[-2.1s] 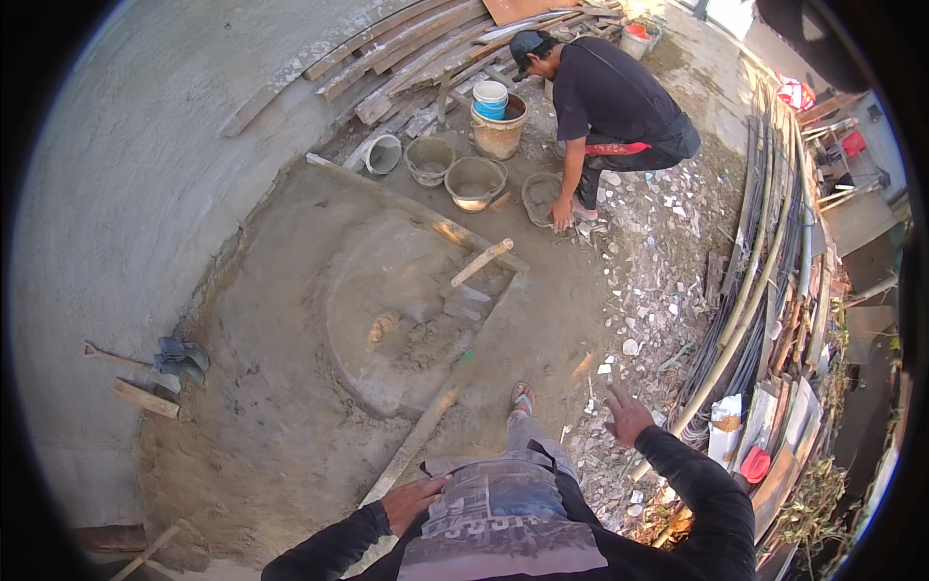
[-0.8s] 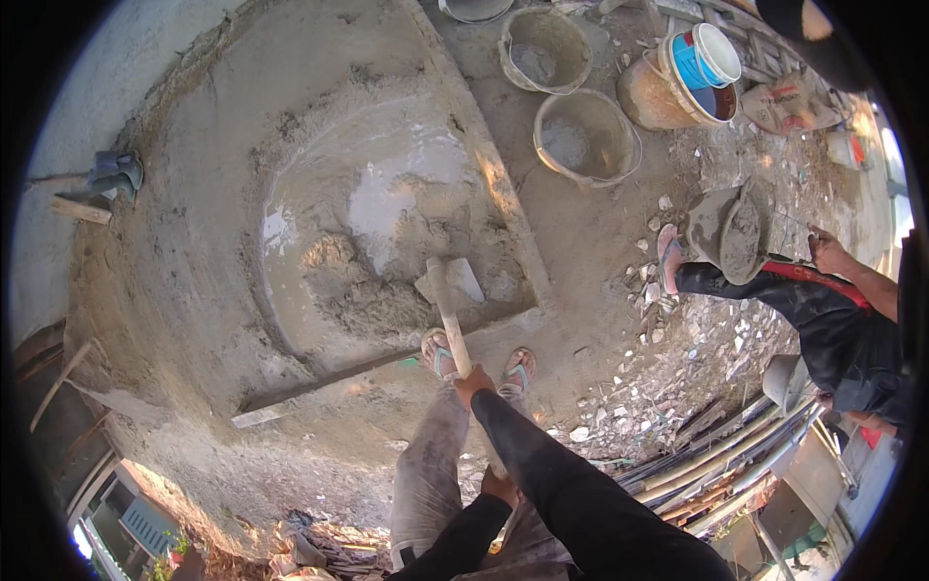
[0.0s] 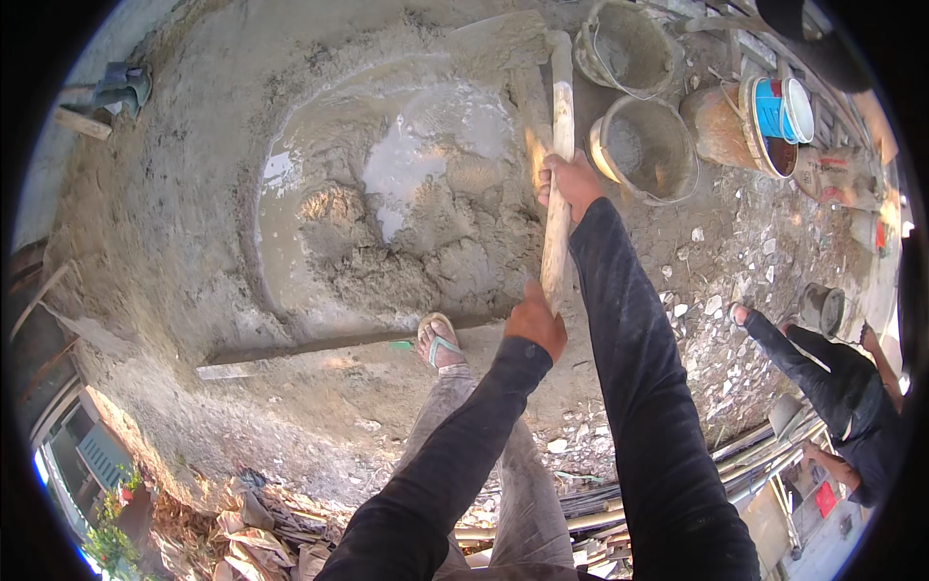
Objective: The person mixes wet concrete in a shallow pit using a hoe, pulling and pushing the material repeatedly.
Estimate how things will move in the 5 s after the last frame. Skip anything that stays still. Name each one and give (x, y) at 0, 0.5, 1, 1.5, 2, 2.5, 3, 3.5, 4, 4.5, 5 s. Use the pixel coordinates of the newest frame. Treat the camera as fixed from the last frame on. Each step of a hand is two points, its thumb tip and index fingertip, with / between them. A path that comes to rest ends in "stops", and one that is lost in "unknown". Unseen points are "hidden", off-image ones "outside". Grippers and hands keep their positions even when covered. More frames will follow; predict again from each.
wooden-handled hoe: (563, 131) (561, 376) (499, 397) (476, 339) (468, 234) (528, 129) (539, 301) (524, 243) (502, 133) (369, 304) (424, 199)
left hand: (555, 316)/(535, 297) (494, 509)/(490, 495) (368, 457)/(373, 444) (340, 508)/(337, 483) (429, 548)/(416, 506) (567, 282)/(552, 283) (579, 474)/(566, 464) (612, 424)/(589, 432) (650, 284)/(637, 288) (504, 319)/(509, 317) (627, 182)/(619, 188)
right hand: (548, 160)/(553, 157) (539, 404)/(544, 401) (466, 398)/(463, 404) (402, 383)/(405, 386) (380, 305)/(390, 307) (483, 139)/(491, 141) (518, 332)/(530, 328) (504, 272)/(511, 270) (488, 194)/(495, 185) (374, 353)/(375, 335) (430, 269)/(432, 256)

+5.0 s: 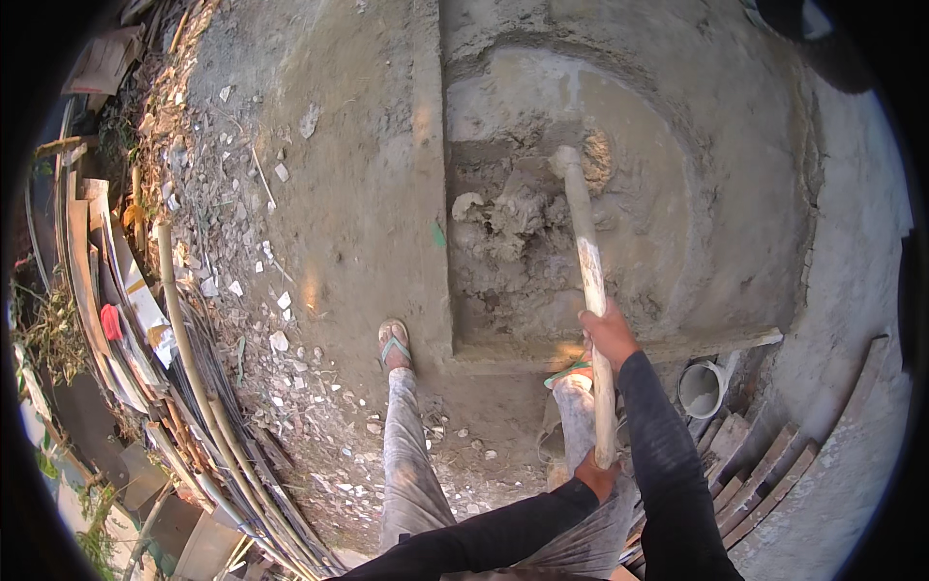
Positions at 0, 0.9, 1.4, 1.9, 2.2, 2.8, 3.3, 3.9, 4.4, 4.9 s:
wooden-handled hoe: (589, 261) (487, 228) (574, 313) (508, 179) (482, 259) (545, 360) (552, 317) (515, 369) (629, 368) (700, 327)
left hand: (617, 461)/(610, 452) (509, 408)/(499, 406) (582, 491)/(570, 476) (512, 386)/(503, 377) (490, 445)/(483, 436) (573, 523)/(566, 512) (492, 470)/(486, 459) (525, 524)/(517, 518) (496, 507)/(485, 484) (594, 372)/(589, 349)
right hand: (583, 315)/(585, 310) (480, 263)/(489, 263) (563, 363)/(568, 358) (494, 231)/(506, 227) (472, 299)/(484, 296) (534, 397)/(537, 398) (520, 357)/(532, 351) (497, 399)/(502, 399) (599, 391)/(597, 394) (679, 318)/(672, 321)

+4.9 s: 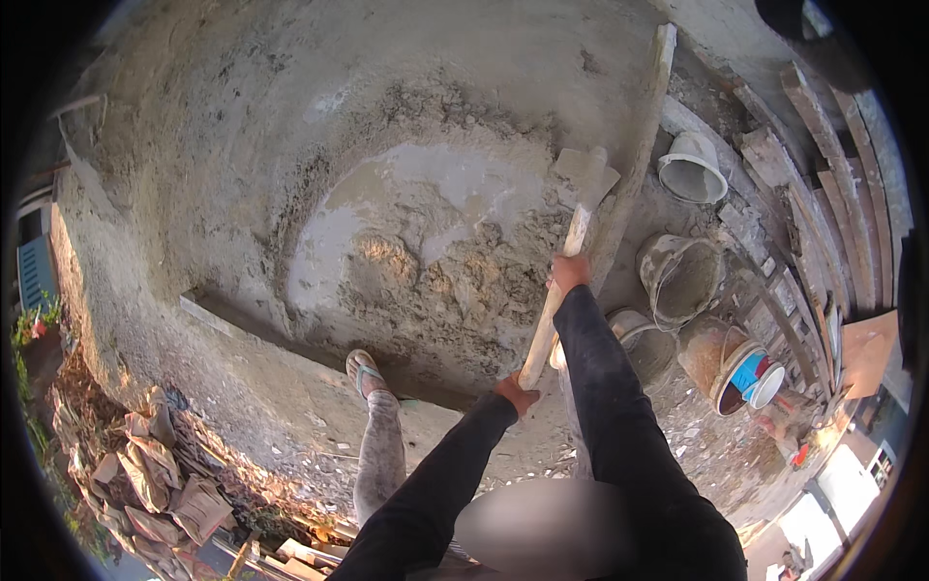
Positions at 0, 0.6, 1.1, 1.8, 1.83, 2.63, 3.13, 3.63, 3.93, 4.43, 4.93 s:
wooden-handled hoe: (576, 229) (504, 367) (501, 269) (457, 279) (447, 252) (491, 365) (355, 216) (457, 349) (446, 378) (346, 327) (451, 374)
left hand: (535, 396)/(522, 381) (450, 518)/(444, 507) (463, 424)/(457, 411) (461, 443)/(454, 435) (456, 420)/(448, 411) (510, 516)/(500, 505) (437, 366)/(435, 363) (520, 497)/(516, 494) (531, 520)/(526, 516) (462, 427)/(457, 423) (530, 500)/(523, 496)
right hand: (552, 259)/(553, 265) (477, 399)/(483, 400) (482, 290)/(488, 294) (437, 318)/(451, 313) (430, 291)/(446, 287) (478, 402)/(489, 396) (359, 257)/(378, 245) (457, 389)/(474, 375) (439, 429)/(451, 409) (364, 356)/(370, 339) (445, 425)/(455, 411)

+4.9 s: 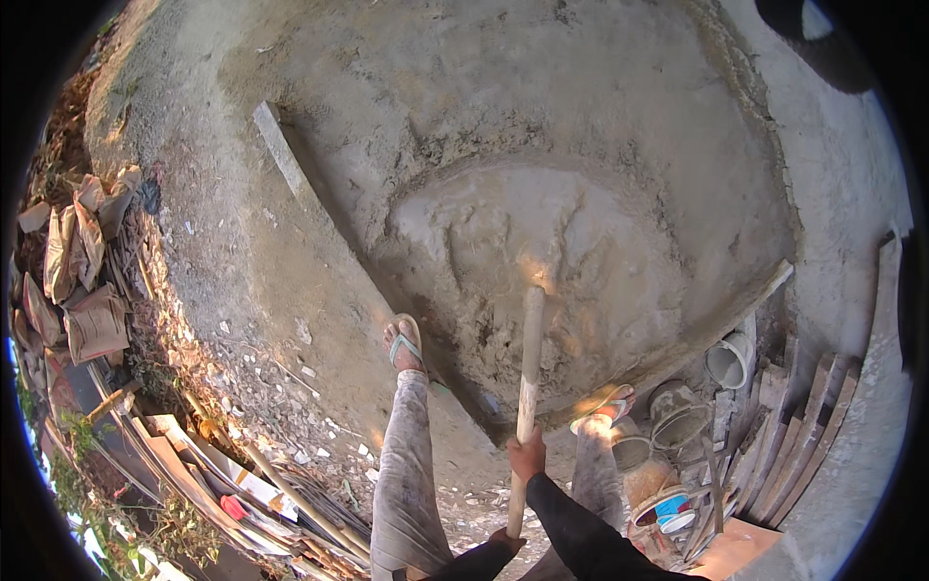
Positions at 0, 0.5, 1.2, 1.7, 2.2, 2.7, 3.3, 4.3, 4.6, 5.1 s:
wooden-handled hoe: (528, 392) (528, 131) (533, 224) (533, 225) (522, 315) (453, 213) (541, 375) (336, 213) (383, 264) (510, 402)
left hand: (529, 525)/(515, 518) (564, 290)/(557, 294) (505, 392)/(493, 384) (541, 387)/(528, 380) (517, 475)/(506, 469) (487, 369)/(475, 362) (549, 535)/(539, 522) (415, 350)/(414, 343) (484, 403)/(479, 400) (573, 540)/(559, 528)
right hand: (515, 439)/(528, 430) (524, 166)/(539, 159) (504, 277)/(514, 266) (526, 272)/(543, 262) (501, 374)/(519, 364) (454, 257)/(468, 252) (520, 442)/(538, 429) (351, 257)/(363, 244) (405, 316)/(416, 296) (515, 459)/(527, 442)

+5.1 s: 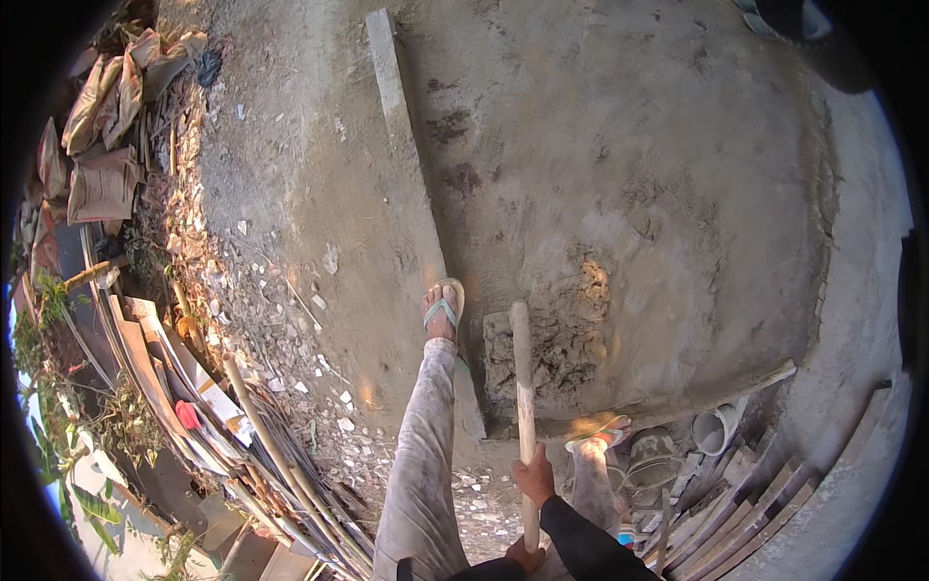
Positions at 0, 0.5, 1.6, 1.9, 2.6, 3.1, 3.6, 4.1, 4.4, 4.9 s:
wooden-handled hoe: (524, 399) (514, 146) (756, 282) (739, 273) (570, 400) (735, 212) (680, 266) (552, 419) (669, 272) (670, 213)
left hand: (545, 548)/(532, 533) (510, 299)/(497, 290) (694, 350)/(689, 344) (672, 376)/(664, 369) (485, 513)/(477, 495) (686, 298)/(679, 287) (621, 412)/(614, 402) (471, 544)/(456, 531) (580, 397)/(565, 377) (626, 359)/(617, 360)
right hand: (518, 459)/(533, 445) (504, 191)/(515, 192) (729, 294)/(733, 295) (708, 278)/(709, 280) (542, 439)/(552, 437) (714, 214)/(714, 218) (648, 298)/(658, 300) (523, 469)/(534, 466) (637, 303)/(636, 307) (641, 242)/(653, 240)

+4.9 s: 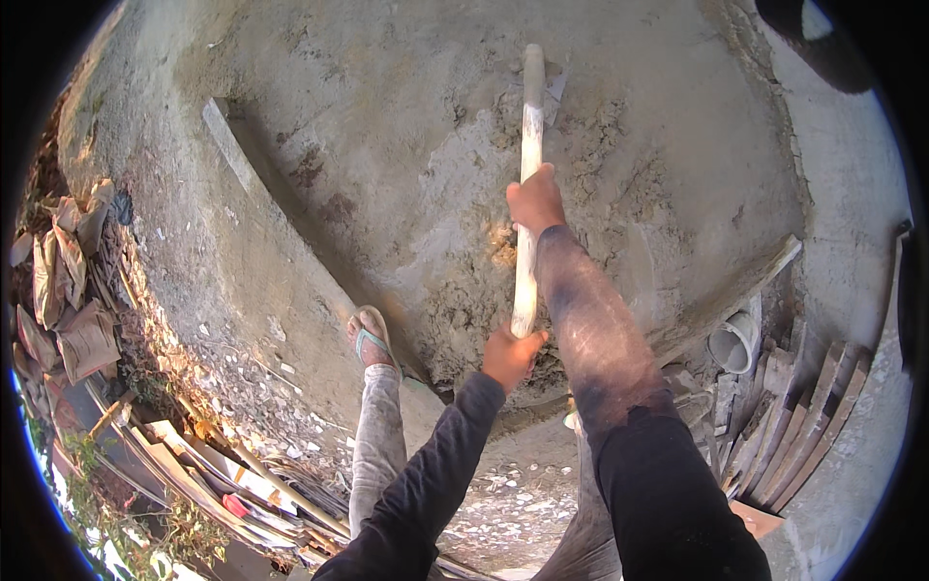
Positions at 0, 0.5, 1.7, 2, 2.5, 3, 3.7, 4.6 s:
wooden-handled hoe: (531, 138) (523, 391) (520, 393) (590, 379) (738, 217) (624, 319) (744, 297) (618, 360)
left hand: (545, 334)/(536, 337) (504, 548)/(491, 544) (504, 552)/(493, 547) (538, 542)/(522, 535) (681, 330)/(675, 324) (554, 463)/(541, 454) (666, 382)/(657, 368) (513, 485)/(500, 466)
right hand: (518, 187)/(538, 177) (500, 454)/(514, 447) (504, 442)/(518, 435) (576, 444)/(592, 436) (696, 226)/(705, 221) (587, 341)/(601, 341) (718, 309)/(719, 314) (575, 387)/(586, 391)

